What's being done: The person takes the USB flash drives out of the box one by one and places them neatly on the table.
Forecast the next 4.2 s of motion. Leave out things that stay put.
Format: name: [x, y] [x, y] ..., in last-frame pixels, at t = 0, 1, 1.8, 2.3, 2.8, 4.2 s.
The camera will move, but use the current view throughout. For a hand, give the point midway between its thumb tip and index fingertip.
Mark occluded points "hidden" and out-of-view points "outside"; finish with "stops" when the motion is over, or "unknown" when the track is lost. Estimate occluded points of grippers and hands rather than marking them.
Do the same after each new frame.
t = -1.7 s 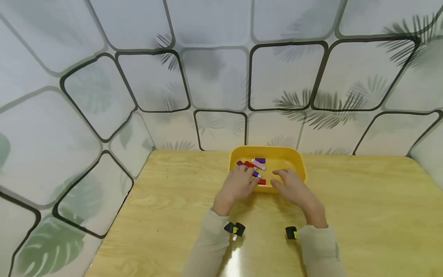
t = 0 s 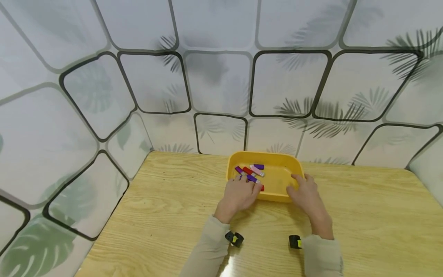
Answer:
red USB flash drive: [262, 188] [261, 188] [259, 175] hidden hidden hidden
left hand: [256, 184] [261, 191] [257, 178] [259, 174] [265, 195] [242, 212]

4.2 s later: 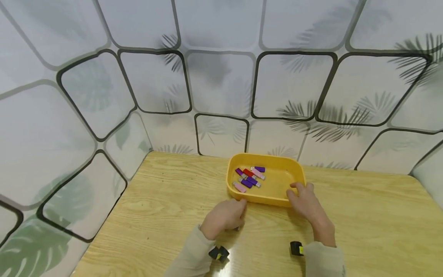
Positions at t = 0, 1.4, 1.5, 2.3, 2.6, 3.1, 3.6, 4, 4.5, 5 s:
pink USB flash drive: [239, 187] hidden hidden hidden hidden hidden hidden [239, 174] hidden hidden
left hand: [241, 216] [243, 186] [245, 186] [251, 191] [250, 194] [249, 189] [244, 180] [238, 179] [231, 174] [230, 178]

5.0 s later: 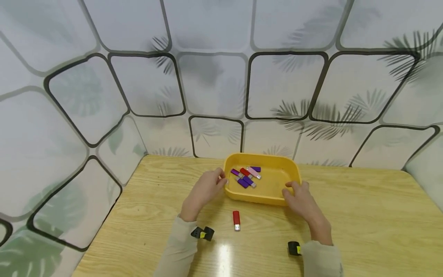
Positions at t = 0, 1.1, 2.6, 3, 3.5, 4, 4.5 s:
left hand: [226, 180] [230, 180] [252, 229] [249, 228] [247, 228] [247, 224] [249, 220]

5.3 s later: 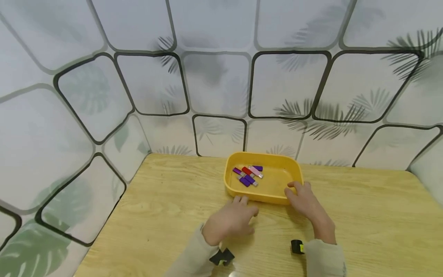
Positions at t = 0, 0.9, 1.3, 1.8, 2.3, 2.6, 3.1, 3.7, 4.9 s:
left hand: [256, 221] [256, 188] [256, 184] [256, 183] [254, 190] [253, 192] [255, 193] [257, 189] [268, 211]

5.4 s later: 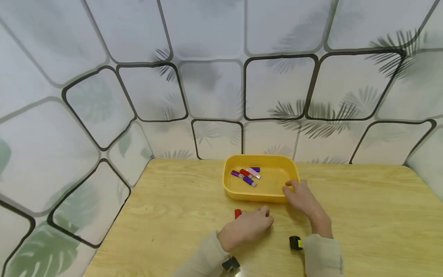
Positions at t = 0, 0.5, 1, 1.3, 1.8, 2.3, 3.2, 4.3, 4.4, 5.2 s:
purple USB flash drive: hidden hidden [259, 231] [255, 229] [254, 226] [255, 226] [251, 224] stops
left hand: [269, 226] [265, 228] [260, 226] [256, 227] [252, 226] [258, 228] [253, 225] stops

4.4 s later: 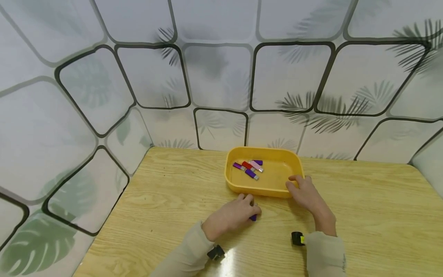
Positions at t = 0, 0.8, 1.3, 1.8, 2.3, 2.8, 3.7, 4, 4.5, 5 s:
left hand: [256, 218] [257, 218] [261, 219] [257, 180] [254, 185] [252, 186] [248, 170] [260, 179] [276, 236] [273, 238]

